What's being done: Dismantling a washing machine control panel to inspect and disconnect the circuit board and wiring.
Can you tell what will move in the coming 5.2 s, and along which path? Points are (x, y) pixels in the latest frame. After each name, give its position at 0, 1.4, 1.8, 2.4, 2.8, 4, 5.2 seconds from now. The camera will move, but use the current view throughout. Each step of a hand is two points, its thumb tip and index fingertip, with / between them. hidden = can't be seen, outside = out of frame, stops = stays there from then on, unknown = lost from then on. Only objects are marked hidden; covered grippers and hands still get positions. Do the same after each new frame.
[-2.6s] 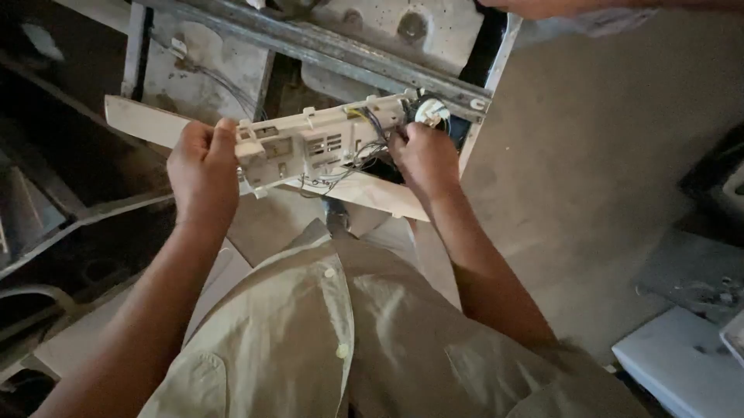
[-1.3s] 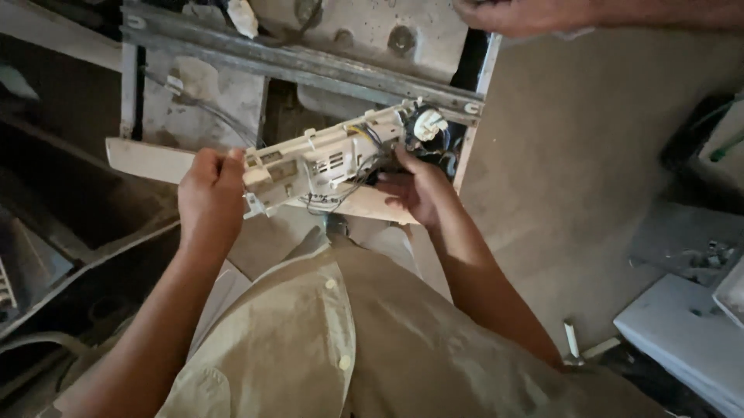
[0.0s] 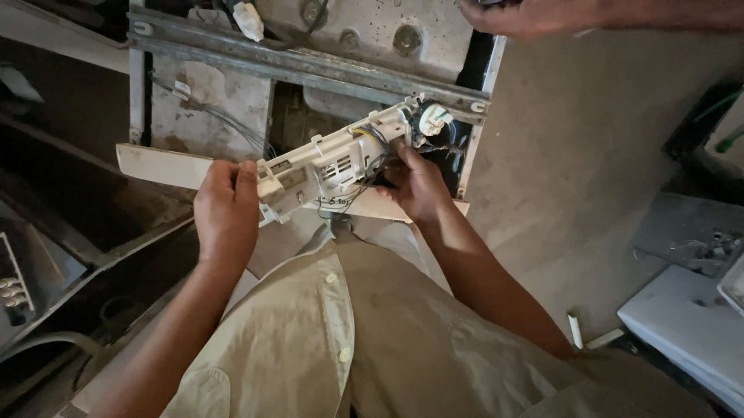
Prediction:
white control module with green circuit board and knob: (335, 160) (332, 153) (333, 152) (346, 160) (365, 200) (375, 219) (376, 243)
left hand: (237, 161)/(248, 176) (235, 144)/(240, 162) (233, 144)/(237, 162) (256, 166)/(257, 175) (294, 255)/(289, 262) (325, 286)/(315, 274) (368, 371)/(366, 365)
right hand: (395, 144)/(390, 153) (418, 141)/(422, 139) (417, 140)/(418, 142) (459, 122)/(468, 124) (468, 158)/(466, 168) (469, 203)/(468, 174) (483, 197)/(480, 162)

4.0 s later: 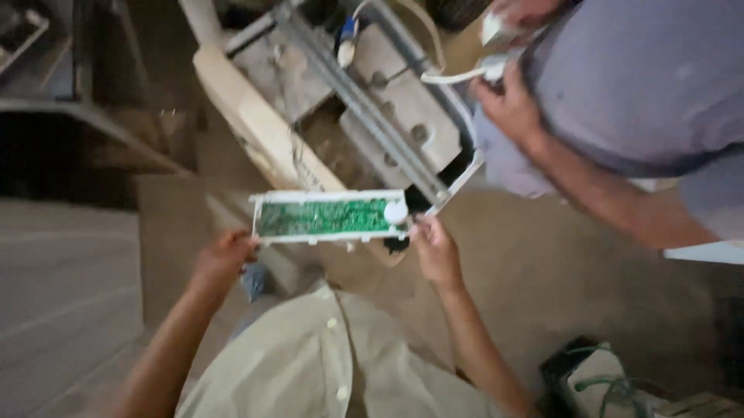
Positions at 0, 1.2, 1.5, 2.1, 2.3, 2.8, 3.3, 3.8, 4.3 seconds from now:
left hand: (256, 242)/(249, 234) (213, 375)/(212, 374) (231, 400)/(230, 382) (226, 385)/(227, 384) (217, 368)/(219, 369) (228, 374)/(226, 373) (228, 366)/(225, 366) (228, 367)/(226, 366) (230, 364)/(228, 361)
right hand: (412, 227)/(418, 216) (425, 223)/(432, 206) (430, 226)/(435, 207) (414, 222)/(422, 202) (395, 218)/(405, 197) (395, 219)/(400, 198) (405, 209)/(413, 190) stops

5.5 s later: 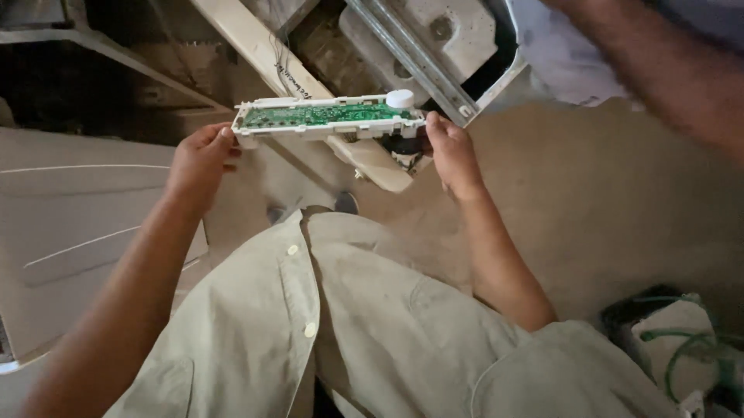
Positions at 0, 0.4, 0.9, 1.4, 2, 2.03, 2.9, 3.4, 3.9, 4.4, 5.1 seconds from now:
white control module with green circuit board and knob: (330, 118) (329, 138) (328, 137) (329, 137) (327, 137) (326, 137) (321, 136) (317, 134) stops
left hand: (228, 132)/(235, 126) (245, 163)/(247, 156) (247, 169)/(243, 156) (246, 165)/(247, 154) (247, 166)/(248, 154) (247, 166)/(248, 154) (244, 167)/(248, 154) stops
right hand: (430, 110)/(422, 114) (414, 149)/(418, 140) (350, 176)/(345, 152) (324, 173)/(327, 145) (321, 172)/(329, 143) (321, 172)/(329, 144) (379, 138)/(401, 114) (377, 134)/(393, 111) (375, 139)/(372, 109) (378, 137)/(389, 110) (372, 131)/(389, 108)

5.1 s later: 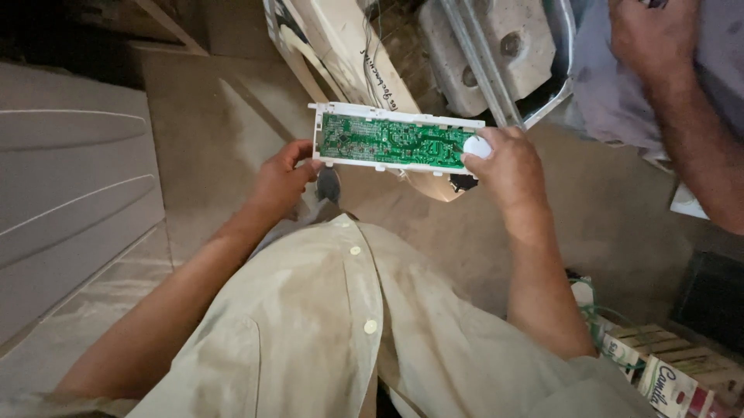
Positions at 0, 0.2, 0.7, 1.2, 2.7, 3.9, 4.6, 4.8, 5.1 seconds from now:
white control module with green circuit board and knob: (399, 142) (400, 140) (400, 142) (399, 144) (403, 140) (410, 144) (412, 131) (418, 122) (432, 103)
left hand: (318, 162)/(319, 147) (319, 162)/(319, 145) (319, 161)/(318, 145) (320, 165)/(321, 150) (317, 161)/(313, 144) (325, 162)/(319, 146) (326, 142)/(320, 132) (335, 115)/(325, 115) (350, 68)/(338, 102)
right hand: (465, 150)/(481, 130) (464, 157)/(478, 131) (465, 151)/(487, 135) (468, 157)/(490, 143) (467, 156)/(488, 134) (477, 151)/(494, 136) (500, 162)/(494, 156) (504, 140)/(497, 135) (517, 109)/(508, 127)

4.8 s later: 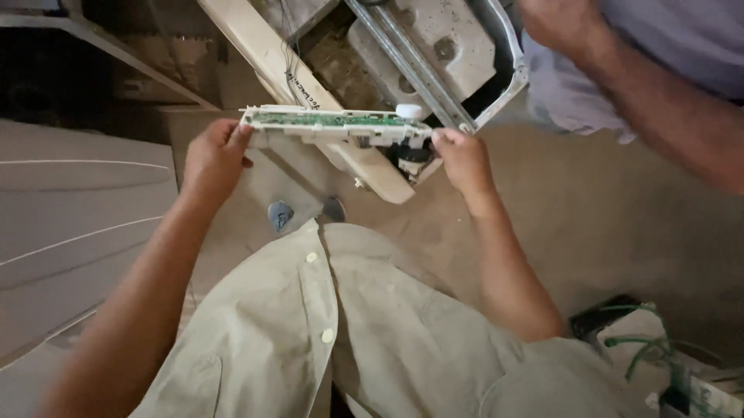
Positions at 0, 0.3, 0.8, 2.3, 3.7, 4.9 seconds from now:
white control module with green circuit board and knob: (337, 125) (344, 105) (347, 93) (355, 81) (349, 69) (371, 75)
left hand: (247, 125)/(247, 128) (250, 81)/(247, 113) (261, 52)/(248, 90) (265, 19)/(249, 35) outside/(260, 27) (348, 319)/(348, 320)
right hand: (433, 135)/(431, 132) (441, 102)/(438, 122) (427, 125)/(432, 111) (429, 110)/(438, 91) (435, 104)/(448, 88) (435, 108)/(450, 93)

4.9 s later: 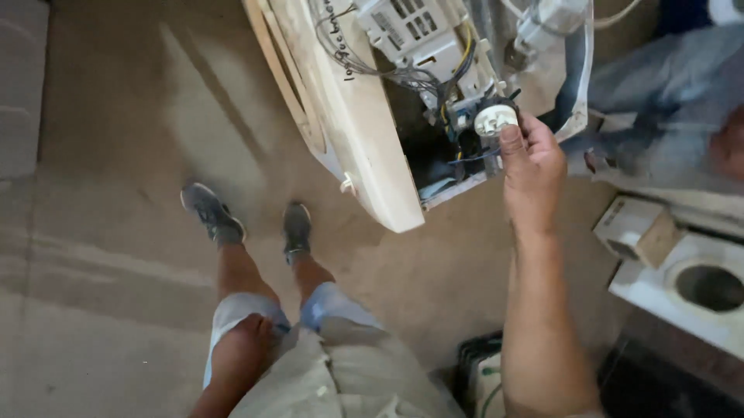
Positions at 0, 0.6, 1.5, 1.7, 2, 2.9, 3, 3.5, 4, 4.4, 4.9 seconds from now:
white control module with green circuit board and knob: (428, 41) (436, 48) (405, 15) (399, 25) (393, 14) (418, 13) (420, 19) outside (413, 11) stops
left hand: (263, 336)/(263, 336) (282, 363)/(276, 371) (301, 242)/(302, 241) (355, 188)/(347, 200) (427, 175)/(418, 186) (438, 181)/(435, 163) (450, 189)/(445, 173) (450, 198)/(446, 174) (459, 174)/(437, 155) (454, 134)/(450, 133) (454, 129)/(454, 132)
right hand: (508, 127)/(515, 111) (506, 127)/(516, 108) (487, 131)/(504, 115) (486, 129)/(502, 112) (488, 126)/(502, 113) (498, 122)/(508, 108) (495, 122)/(504, 111) (557, 62)/(560, 61) outside/(635, 69) (734, 32)/(686, 62) (490, 146)/(502, 113)

